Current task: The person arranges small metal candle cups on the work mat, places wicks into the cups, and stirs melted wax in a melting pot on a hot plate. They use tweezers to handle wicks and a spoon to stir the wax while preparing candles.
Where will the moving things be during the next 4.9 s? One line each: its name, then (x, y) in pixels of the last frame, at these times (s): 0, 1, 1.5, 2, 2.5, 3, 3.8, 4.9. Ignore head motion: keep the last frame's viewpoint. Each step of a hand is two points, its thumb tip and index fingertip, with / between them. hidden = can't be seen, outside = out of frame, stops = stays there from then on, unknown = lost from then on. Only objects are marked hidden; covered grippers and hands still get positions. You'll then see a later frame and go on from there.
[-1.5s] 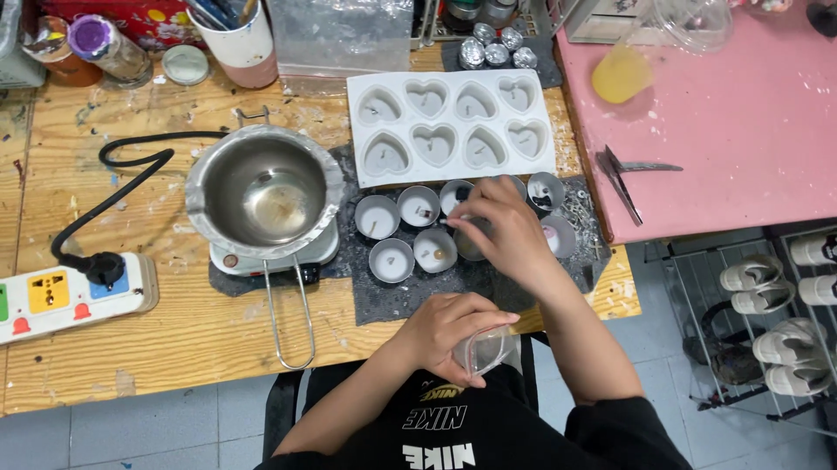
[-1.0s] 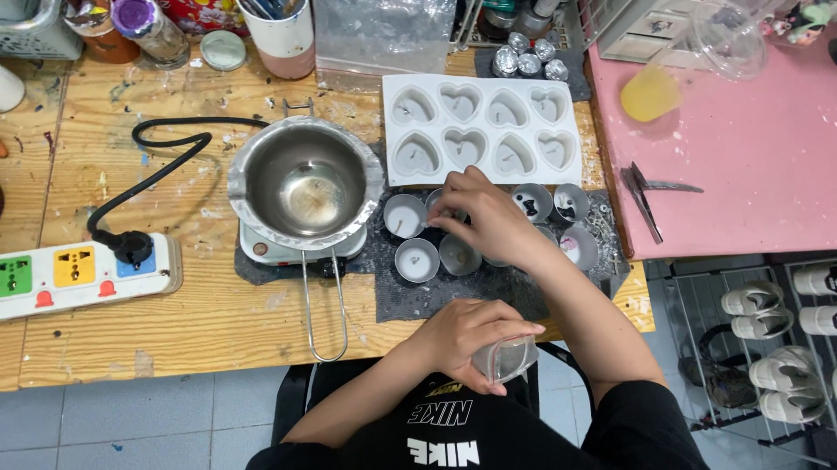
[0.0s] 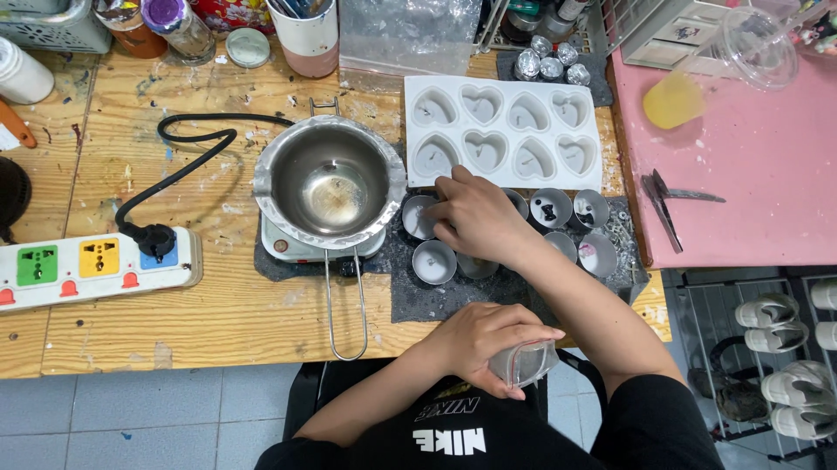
small clear zip bag: (526, 363) (527, 363) (527, 361) (551, 324) (634, 280) (630, 285) (619, 304) (729, 187)
left hand: (524, 402)/(555, 332) (526, 402)/(558, 331) (527, 403)/(557, 332) (569, 360)/(576, 289) (625, 311)/(661, 241) (614, 316)/(648, 251) (630, 299)/(627, 294) (570, 245)/(581, 229)
right hand: (439, 226)/(434, 221) (434, 228)/(433, 223) (474, 217)/(459, 197) (663, 284)/(666, 270) (663, 287)/(674, 284) (635, 300)/(658, 277) (633, 311)/(638, 309) (788, 170)/(759, 174)

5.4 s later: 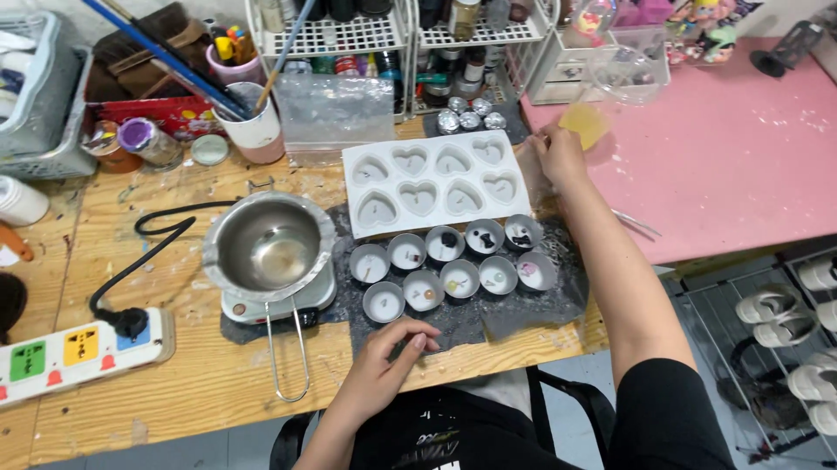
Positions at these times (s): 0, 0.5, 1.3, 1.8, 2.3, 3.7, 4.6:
metal spoon: (633, 222) (633, 222) (596, 205) (604, 199) stops
left hand: (424, 337)/(434, 333) (400, 345)/(408, 335) (443, 358)/(447, 352) (505, 367)/(505, 329) (499, 376)/(502, 338) (452, 355)/(442, 324) (424, 320)/(396, 270)
right hand: (532, 137)/(538, 133) (593, 166)/(601, 150) (588, 250)/(595, 239) (587, 299)/(591, 289) (569, 300)/(571, 282) (444, 299)/(465, 269) (431, 312)/(452, 255)

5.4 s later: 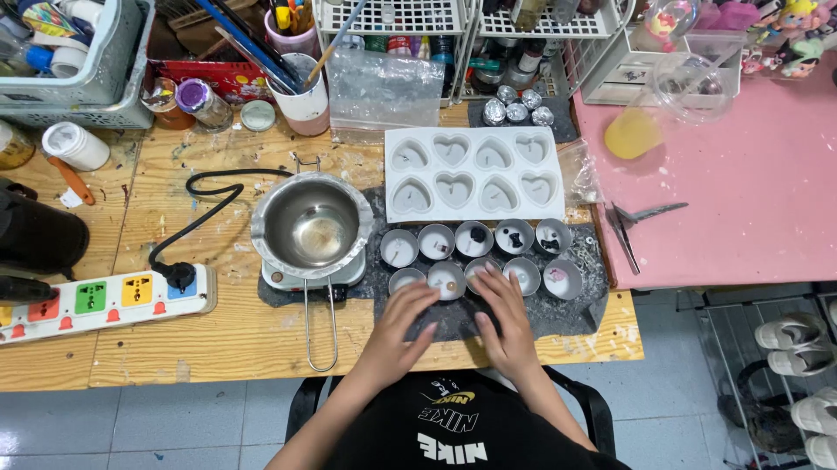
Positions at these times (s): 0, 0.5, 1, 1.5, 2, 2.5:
metal spoon: (650, 213) (650, 213) (650, 213) (650, 213) (650, 213) (657, 232)
left hand: (435, 328)/(434, 290) (341, 375)/(361, 314) (305, 337)/(333, 340) (287, 334)/(319, 329) (281, 325)/(305, 314) (307, 321)/(325, 313)
right hand: (476, 314)/(473, 282) (504, 302)/(502, 284) (410, 309)/(408, 298) (415, 310)/(414, 298) (588, 197)/(591, 188) (570, 191)/(579, 184)

